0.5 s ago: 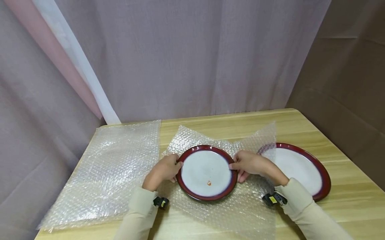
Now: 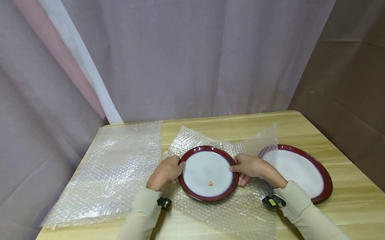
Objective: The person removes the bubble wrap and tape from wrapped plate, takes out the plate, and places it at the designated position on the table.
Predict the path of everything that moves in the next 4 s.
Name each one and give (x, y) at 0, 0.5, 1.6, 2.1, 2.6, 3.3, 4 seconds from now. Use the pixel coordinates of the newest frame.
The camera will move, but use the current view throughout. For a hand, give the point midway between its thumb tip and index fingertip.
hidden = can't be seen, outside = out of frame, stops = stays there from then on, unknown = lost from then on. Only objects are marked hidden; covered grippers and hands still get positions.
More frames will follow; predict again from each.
clear bubble wrap sheet: (223, 182) (223, 182) (223, 182) (221, 181) (221, 177) (223, 176) (218, 172)
red-rimmed white plate with orange mark: (208, 173) (208, 174) (213, 164) (213, 165) (212, 163) (219, 159) (246, 157)
left hand: (190, 165) (190, 165) (192, 160) (177, 147) (178, 150) (178, 152) (176, 152)
right hand: (236, 169) (236, 169) (237, 153) (237, 153) (235, 150) (243, 145) (271, 149)

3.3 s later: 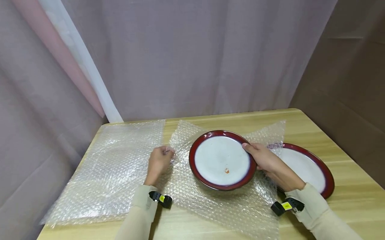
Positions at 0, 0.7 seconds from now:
red-rimmed white plate with orange mark: (223, 161) (251, 159)
right hand: (248, 147) (277, 151)

